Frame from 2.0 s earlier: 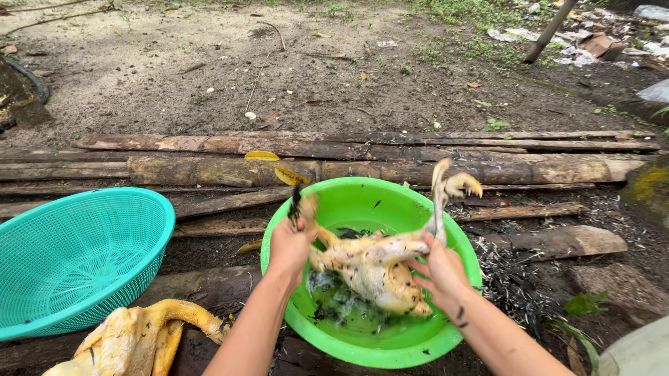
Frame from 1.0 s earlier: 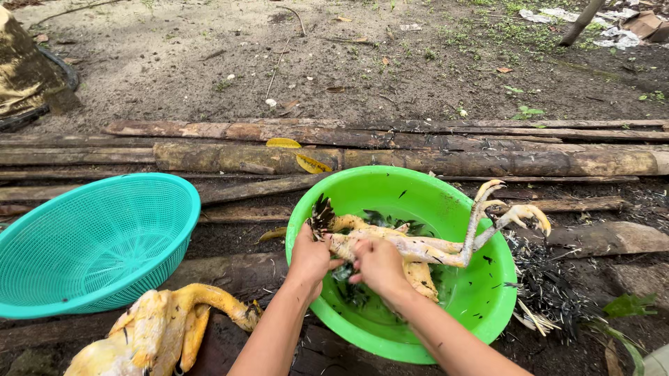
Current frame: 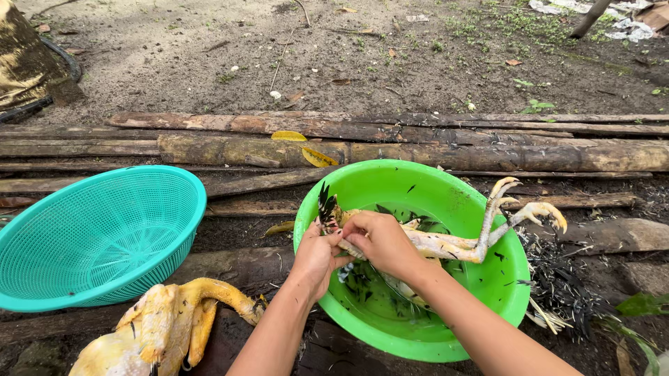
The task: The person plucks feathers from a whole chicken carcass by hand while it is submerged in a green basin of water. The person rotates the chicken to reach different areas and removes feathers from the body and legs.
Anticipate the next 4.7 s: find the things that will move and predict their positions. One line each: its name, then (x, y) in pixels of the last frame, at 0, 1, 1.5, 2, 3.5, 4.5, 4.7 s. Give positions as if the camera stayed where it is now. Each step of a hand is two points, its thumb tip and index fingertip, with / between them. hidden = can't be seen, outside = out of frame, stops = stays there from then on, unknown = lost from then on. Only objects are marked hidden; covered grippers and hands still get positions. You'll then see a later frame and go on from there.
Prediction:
right hand: (349, 240)/(347, 237) (353, 242)/(369, 251) (357, 233)/(356, 236) (362, 226)/(365, 235) (359, 238)/(357, 236) (353, 236)/(362, 246) (346, 242)/(360, 251)

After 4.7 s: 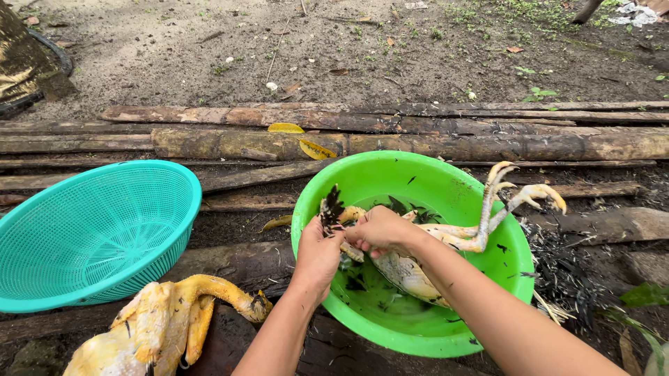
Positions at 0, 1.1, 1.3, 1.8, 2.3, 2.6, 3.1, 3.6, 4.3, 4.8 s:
right hand: (345, 235)/(359, 244) (371, 224)/(376, 225) (374, 232)/(371, 234) (388, 250)/(378, 238) (393, 242)/(383, 234) (395, 229)/(391, 235) (388, 223)/(392, 224) (379, 236)/(383, 232) (392, 217)/(396, 223) (372, 228)/(372, 218)

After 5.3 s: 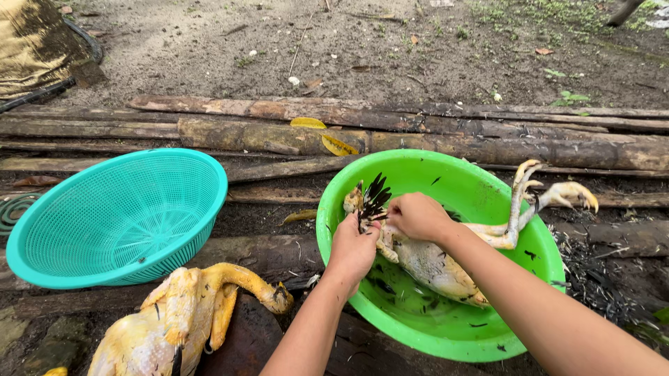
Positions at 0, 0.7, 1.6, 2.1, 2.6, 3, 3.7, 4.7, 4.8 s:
left hand: (377, 227)/(380, 222) (375, 226)/(377, 221) (380, 227)/(378, 226) (382, 226)/(380, 224) (387, 231)/(381, 228) (393, 235)/(381, 231) (392, 235)/(377, 218) (402, 233)/(384, 220) (408, 239)/(385, 217)
right hand: (393, 221)/(396, 218) (405, 197)/(409, 206) (411, 212)/(418, 214) (403, 212)/(407, 216) (429, 209)/(431, 214) (419, 213)/(423, 218) (430, 217)/(434, 214) (441, 242)/(445, 242) (446, 239)/(448, 243)

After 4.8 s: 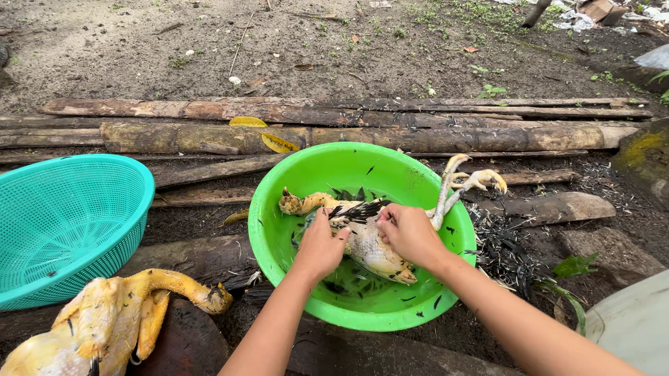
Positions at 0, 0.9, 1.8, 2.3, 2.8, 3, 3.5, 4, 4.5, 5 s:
pale plucked chicken with feet and black wing feathers: (370, 238) (367, 235) (375, 232) (376, 236) (375, 236) (361, 241) (355, 244) (361, 242) (360, 239) (354, 240)
left hand: (347, 228)/(326, 209) (355, 244)/(336, 209) (362, 269)/(371, 229) (364, 263)/(367, 233) (370, 258)/(373, 220) (381, 246)/(387, 216) (357, 213)/(357, 208) (361, 204)/(351, 205) (354, 211)/(352, 203) (336, 205)/(343, 209)
right hand: (381, 224)/(384, 228) (373, 247)/(380, 240) (396, 242)/(404, 241) (410, 241)/(405, 219) (404, 218)/(409, 215) (384, 193)/(391, 192) (374, 226)/(370, 224) (365, 209)/(370, 208) (370, 196)/(371, 197) (362, 207)/(370, 215)

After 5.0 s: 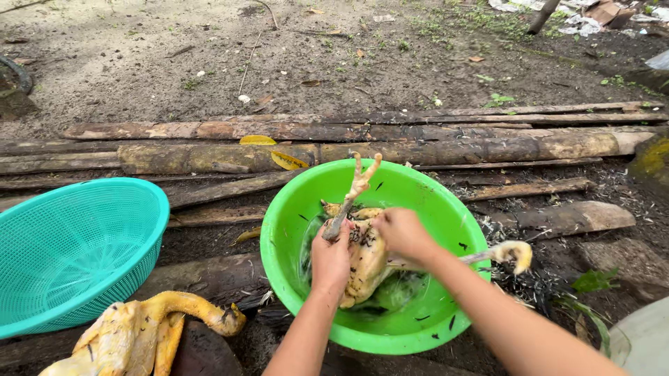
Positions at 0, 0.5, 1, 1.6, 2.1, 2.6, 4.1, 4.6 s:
right hand: (371, 223)/(379, 231) (354, 227)/(362, 231) (356, 226)/(367, 230) (362, 228)/(374, 231) (355, 246)/(369, 248) (356, 227)/(364, 231) (362, 244)/(370, 240) (370, 238)/(376, 237)

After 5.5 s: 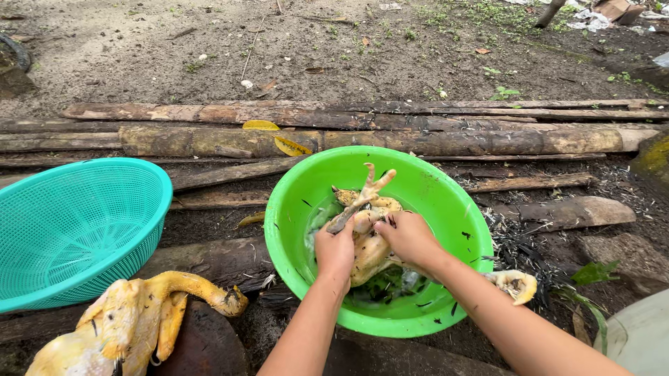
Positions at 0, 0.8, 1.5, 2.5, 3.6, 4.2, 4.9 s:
left hand: (352, 215)/(355, 215) (348, 214)/(354, 213) (337, 209)/(345, 217) stops
right hand: (376, 225)/(385, 231) (374, 228)/(377, 229) (344, 229)/(351, 226) (410, 296)/(424, 301) (367, 232)/(378, 234) (378, 221)/(384, 227) (374, 209)/(377, 209)

